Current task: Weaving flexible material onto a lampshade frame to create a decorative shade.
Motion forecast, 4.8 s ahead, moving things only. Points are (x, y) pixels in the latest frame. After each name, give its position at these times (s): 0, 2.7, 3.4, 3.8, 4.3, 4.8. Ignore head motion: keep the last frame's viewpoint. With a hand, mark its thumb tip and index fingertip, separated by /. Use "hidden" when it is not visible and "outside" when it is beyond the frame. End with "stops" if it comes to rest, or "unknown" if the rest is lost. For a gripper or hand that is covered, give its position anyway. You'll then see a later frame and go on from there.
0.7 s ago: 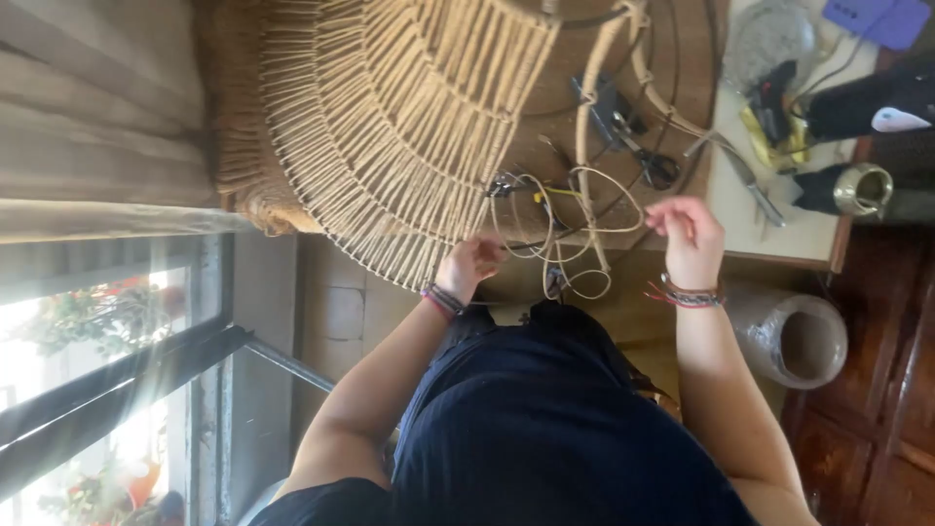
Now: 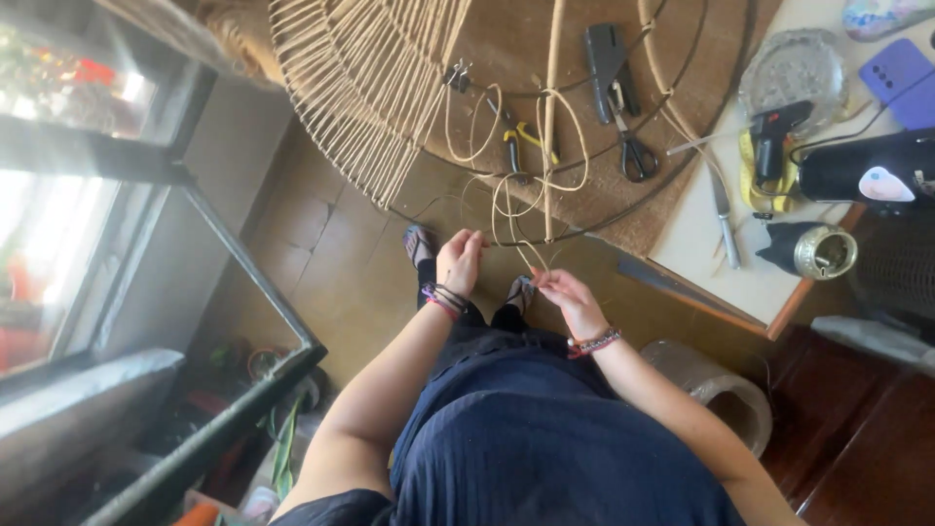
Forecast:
long tan weaving cord: (520, 219) (477, 250) (482, 255) (483, 250) (483, 235) (482, 240)
left hand: (479, 237)/(488, 246) (466, 272)/(479, 272) (478, 265)/(487, 260) (471, 262)/(475, 252) (460, 232)/(489, 203) (470, 243)/(496, 253)
right hand: (543, 288)/(539, 281) (514, 288)/(497, 285) (509, 299)/(491, 305) (483, 321)/(482, 338) (494, 318)/(499, 328) (498, 296)/(483, 293)

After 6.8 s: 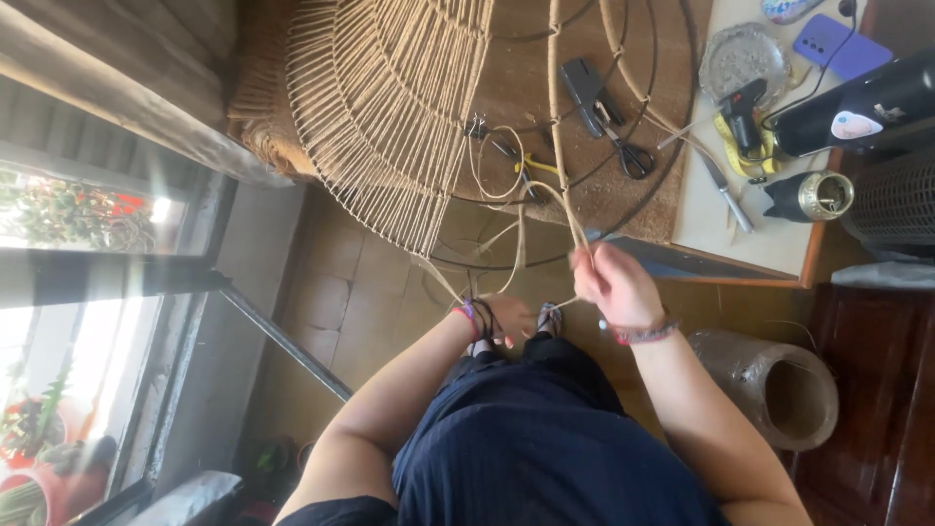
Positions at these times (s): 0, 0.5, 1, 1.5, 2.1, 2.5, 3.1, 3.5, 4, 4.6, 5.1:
long tan weaving cord: (529, 263) (513, 263) (507, 255) (507, 246) (523, 256) (534, 251) (500, 250) (512, 250) (526, 257) (520, 245) (496, 240)
left hand: (531, 326)/(537, 327) (525, 273)/(534, 260) (504, 243)/(531, 224) (512, 250)/(541, 241) (529, 345)/(539, 344) (507, 313)/(533, 305) (501, 254)/(522, 230) (516, 262)/(536, 238) (527, 284)/(547, 279) (550, 281)/(550, 285) (521, 277)/(541, 270)
right hand: (593, 260)/(565, 268) (561, 298)/(553, 315) (562, 335)/(563, 348) (542, 327)/(537, 331) (559, 282)/(533, 280) (574, 271)/(549, 287) (546, 325)/(550, 337) (550, 328)/(548, 336) (563, 311)/(551, 310) (575, 273)/(555, 276) (549, 322)/(539, 324)

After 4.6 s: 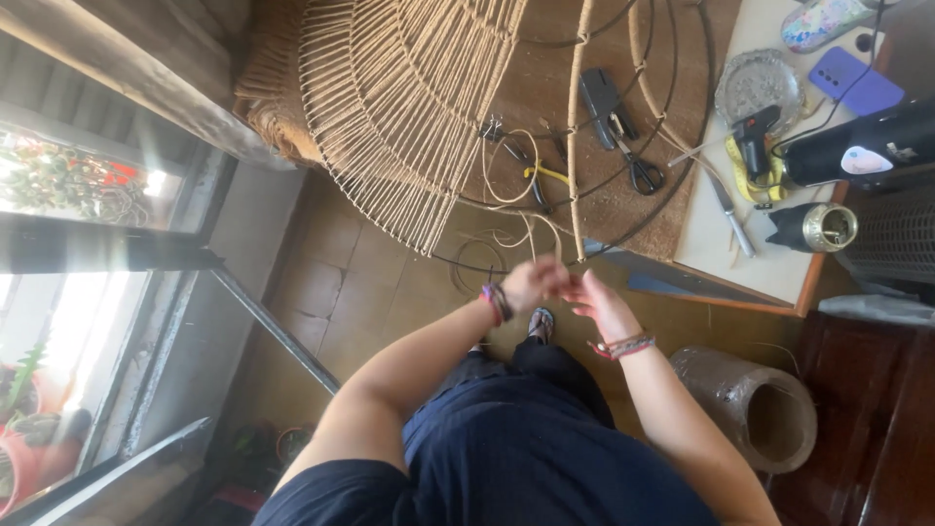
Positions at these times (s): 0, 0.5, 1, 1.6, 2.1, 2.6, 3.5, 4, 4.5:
long tan weaving cord: (532, 241) (511, 234) (531, 240) (516, 252) (509, 246) (519, 234) (535, 259) (519, 255) (502, 250)
left hand: (560, 280)/(559, 284) (534, 273)/(555, 267) (512, 296)/(534, 296) (520, 302)/(534, 283) (516, 269)/(536, 236) (510, 270)/(529, 257) (518, 302)/(526, 302) (503, 280)/(521, 268) (510, 256)/(528, 229)
right hand: (586, 273)/(565, 276) (557, 320)/(546, 322) (563, 289)/(539, 283) (565, 296)/(532, 303) (543, 325)/(538, 335) (556, 298)/(536, 293) (569, 266)/(537, 265) (559, 294)/(551, 305) (544, 321)/(544, 329)

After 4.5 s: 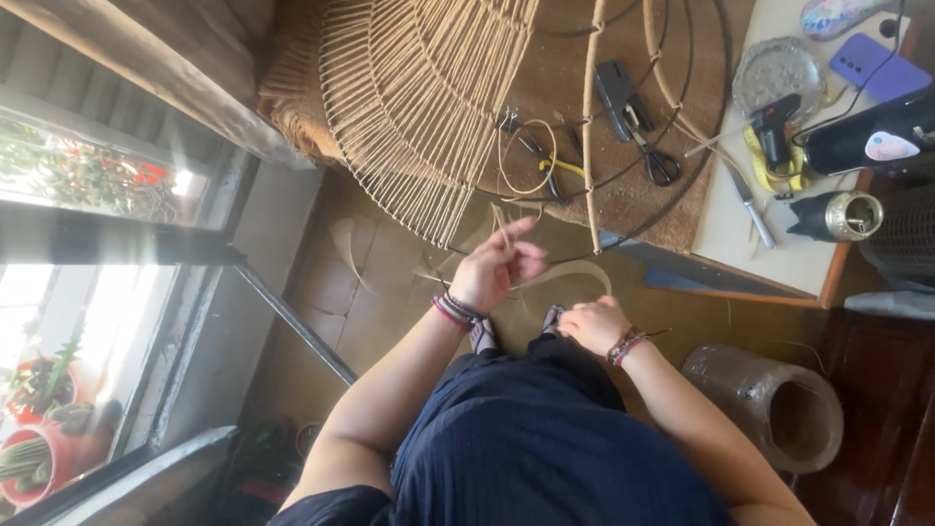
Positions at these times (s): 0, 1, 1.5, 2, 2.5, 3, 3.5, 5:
long tan weaving cord: (514, 251) (527, 218) (575, 155) (558, 160) (572, 185) (548, 216) (557, 205) (540, 204)
left hand: (522, 257)/(541, 230) (528, 213)/(524, 210) (513, 208)/(521, 176) (585, 231)/(566, 246) (561, 266)/(561, 277) (546, 219)/(583, 198) (562, 273)/(564, 293) (575, 233)/(577, 253)
right hand: (555, 322)/(556, 331) (567, 272)/(558, 262) (630, 128)/(629, 167) (606, 177)/(570, 172) (609, 220)/(581, 218) (553, 284)/(551, 282) (581, 255)/(564, 257) (591, 134)/(574, 145)

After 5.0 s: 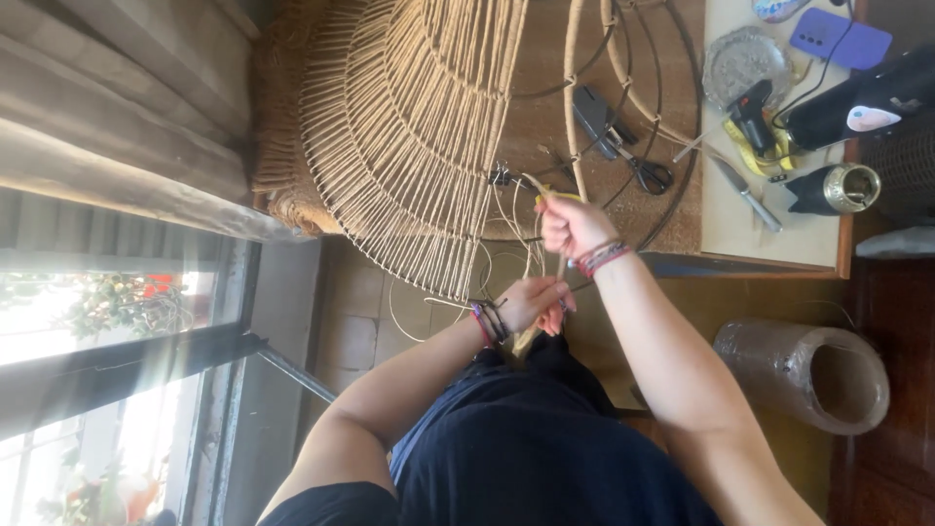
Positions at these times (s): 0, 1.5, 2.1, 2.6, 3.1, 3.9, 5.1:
long tan weaving cord: (523, 263) (522, 260) (518, 233) (534, 260) (517, 249) (528, 249) (534, 280)
left hand: (563, 285)/(569, 303) (515, 286)/(516, 289) (535, 199)/(545, 208) (510, 356)/(509, 360) (561, 284)/(563, 306) (518, 242)/(513, 241) (535, 362)/(535, 363)
right hand: (556, 189)/(543, 202) (550, 265)/(550, 261) (560, 224)/(551, 226) (595, 143)/(588, 156) (571, 236)/(538, 241) (565, 220)/(556, 214) (576, 175)/(567, 185)

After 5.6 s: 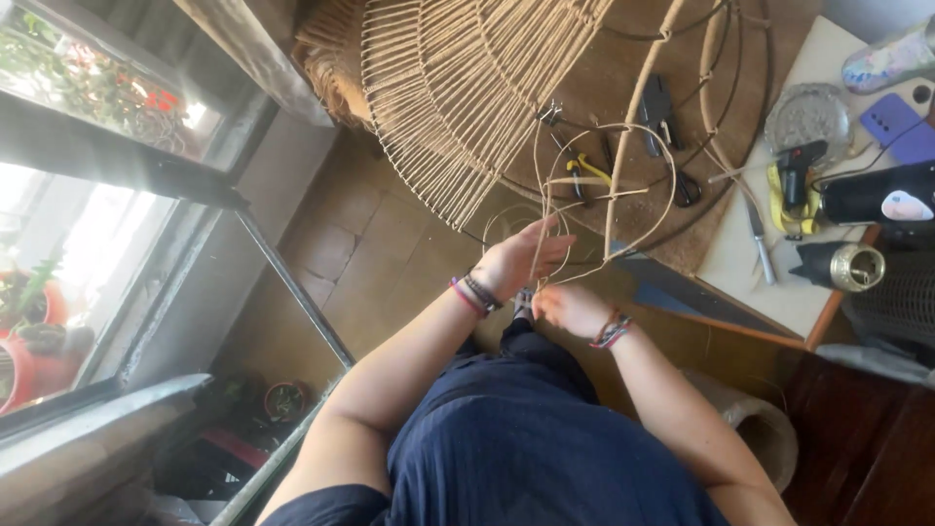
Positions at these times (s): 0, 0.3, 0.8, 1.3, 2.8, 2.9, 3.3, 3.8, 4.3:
long tan weaving cord: (562, 219) (558, 225) (564, 224) (571, 222) (558, 223) (552, 238) (562, 238) (558, 220) (560, 223)
left hand: (545, 237)/(553, 218) (551, 299)/(537, 306) (540, 292)/(549, 299) (528, 307)/(534, 316) (487, 284)/(485, 286) (548, 213)/(579, 211) (522, 287)/(529, 280) (540, 246)/(570, 237) (548, 234)/(585, 231)
right hand: (539, 299)/(539, 308) (595, 258)/(571, 236) (596, 262)/(580, 267) (594, 266)/(572, 278) (679, 210)/(670, 217) (559, 292)/(555, 302) (653, 253)/(628, 269) (596, 281)/(591, 287) (561, 310)/(553, 318)

